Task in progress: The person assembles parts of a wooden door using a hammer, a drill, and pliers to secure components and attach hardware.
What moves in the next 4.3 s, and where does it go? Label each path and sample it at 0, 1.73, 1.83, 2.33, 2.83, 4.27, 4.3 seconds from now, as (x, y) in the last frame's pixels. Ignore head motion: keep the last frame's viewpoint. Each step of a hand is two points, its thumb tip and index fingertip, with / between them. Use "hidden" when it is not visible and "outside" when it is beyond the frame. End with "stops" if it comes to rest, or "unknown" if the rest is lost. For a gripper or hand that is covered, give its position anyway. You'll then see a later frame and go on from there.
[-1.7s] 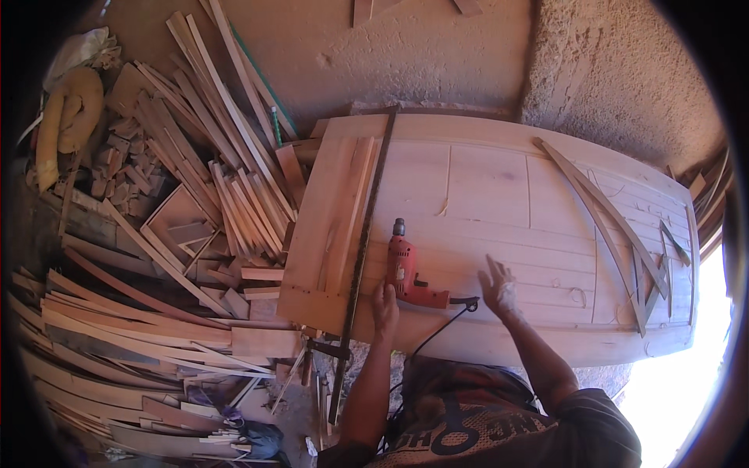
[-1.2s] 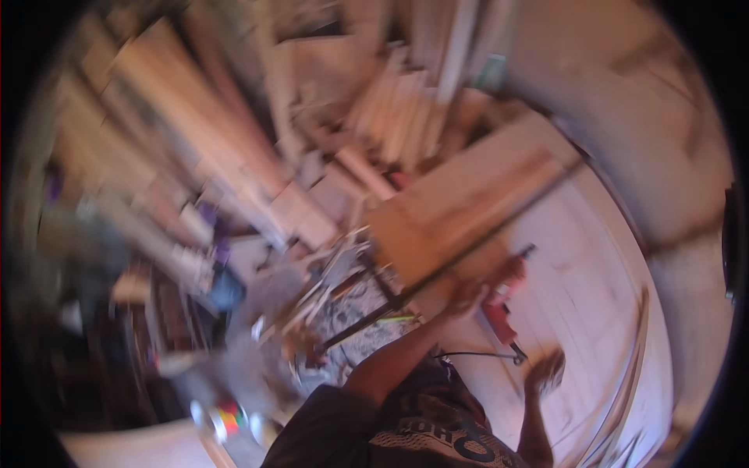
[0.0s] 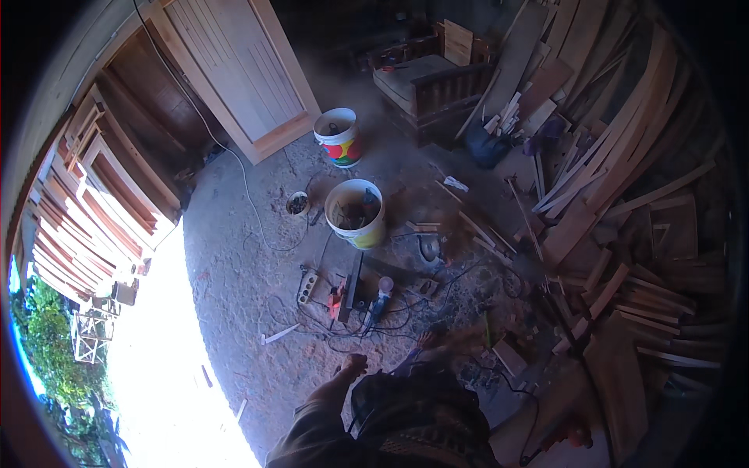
left hand: (366, 358)/(368, 362) (352, 334)/(351, 335) (341, 346)/(341, 347) (330, 364)/(334, 368) (281, 398)/(285, 400) (337, 360)/(339, 357) (347, 357)/(351, 355)
right hand: (523, 453)/(526, 464) outside outside (514, 459)/(523, 459) (441, 364)/(442, 367) (355, 365)/(356, 365) (361, 363)/(362, 364)

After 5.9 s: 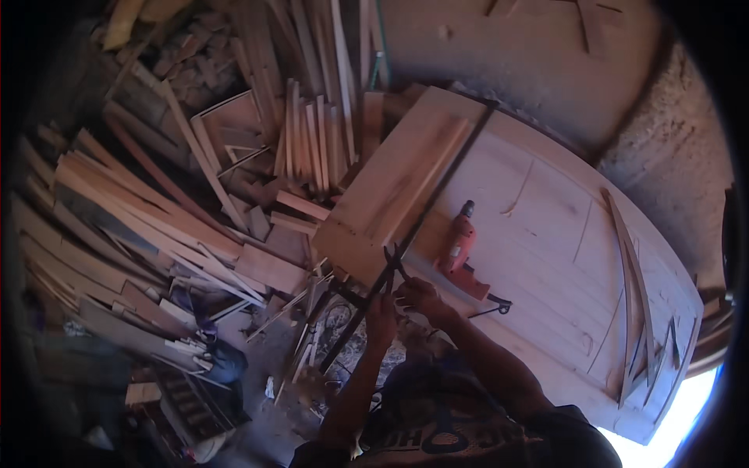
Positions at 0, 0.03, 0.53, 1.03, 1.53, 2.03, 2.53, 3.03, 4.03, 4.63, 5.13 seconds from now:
dark metal pliers: (393, 264) (387, 264) (362, 253) (368, 244) stops
left hand: (387, 300)/(392, 305) (382, 299)/(387, 302) (359, 280)/(362, 282) (380, 267)/(386, 275) (380, 258)/(386, 270) (383, 253)/(388, 260) stops
right hand: (399, 292)/(397, 291) (395, 290)/(393, 290) (367, 272)/(368, 275) (381, 257)/(390, 248) (384, 271)/(383, 234) (379, 264)/(385, 243) (382, 264)/(389, 241) (384, 263)/(391, 241) (385, 268)/(385, 236) (385, 268)/(389, 239) (393, 267)/(388, 250)

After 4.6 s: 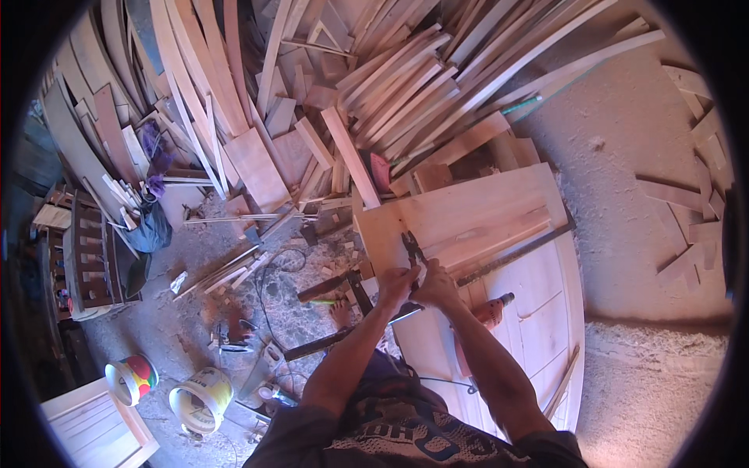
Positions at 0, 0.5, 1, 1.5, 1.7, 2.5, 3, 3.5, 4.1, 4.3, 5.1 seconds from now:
left hand: (418, 269)/(417, 286) (418, 268)/(412, 279) (417, 268)/(414, 281) (420, 269)/(419, 285) (419, 270)/(416, 288) (417, 270)/(413, 280) (420, 269)/(416, 284) (416, 270)/(411, 280) (413, 271)/(408, 271) (405, 272)/(396, 275) (365, 252)/(364, 250)
right hand: (413, 291)/(433, 266) (416, 293)/(423, 274) (413, 283)/(431, 259) (420, 285)/(432, 264) (417, 286)/(430, 263) (411, 283)/(431, 267) (416, 289)/(437, 267) (425, 284)/(430, 279) (424, 276)/(407, 266) (413, 275)/(396, 268) (392, 269)/(382, 252)

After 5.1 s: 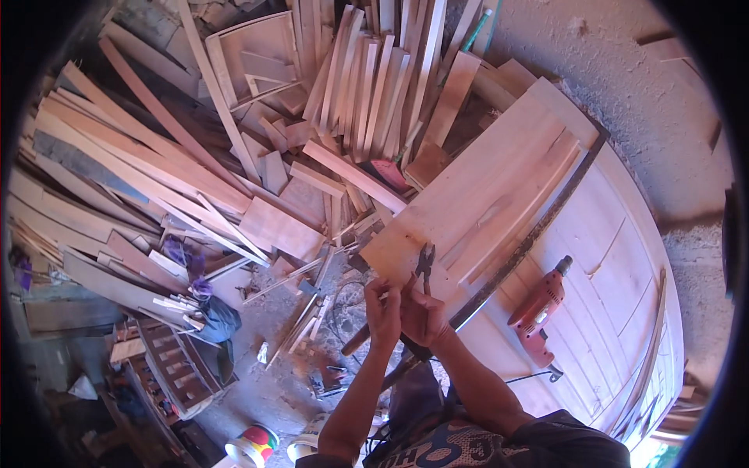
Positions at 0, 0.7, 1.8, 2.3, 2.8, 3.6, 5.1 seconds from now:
left hand: (387, 284)/(388, 279) (377, 234)/(374, 241) (379, 231)/(373, 242) (379, 231)/(374, 240) (379, 231)/(373, 242) (379, 231)/(373, 243) (375, 228)/(367, 232)
right hand: (418, 293)/(403, 277) (410, 302)/(399, 289) (401, 301)/(393, 290) (403, 285)/(387, 281) (402, 290)/(397, 290) (404, 284)/(395, 289) (414, 292)/(425, 281)

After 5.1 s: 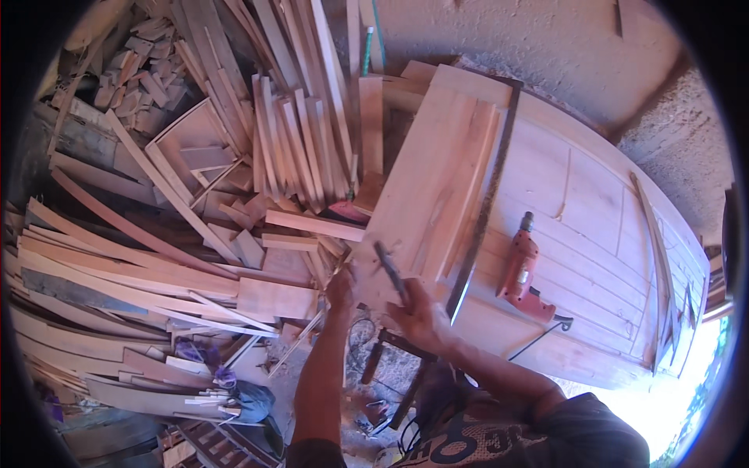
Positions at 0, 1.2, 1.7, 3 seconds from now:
dark metal pliers: (391, 269) (592, 295) (592, 295) hidden
thin metal drill bit: (373, 270) (447, 432) (504, 461) hidden
left hand: (353, 264)/(349, 270) (454, 440)/(444, 435) (513, 458)/(507, 457) (591, 456)/(590, 452)
right hand: (395, 303)/(402, 291) (545, 312)/(549, 283) (514, 276)/(516, 250) (507, 465)/(508, 460)

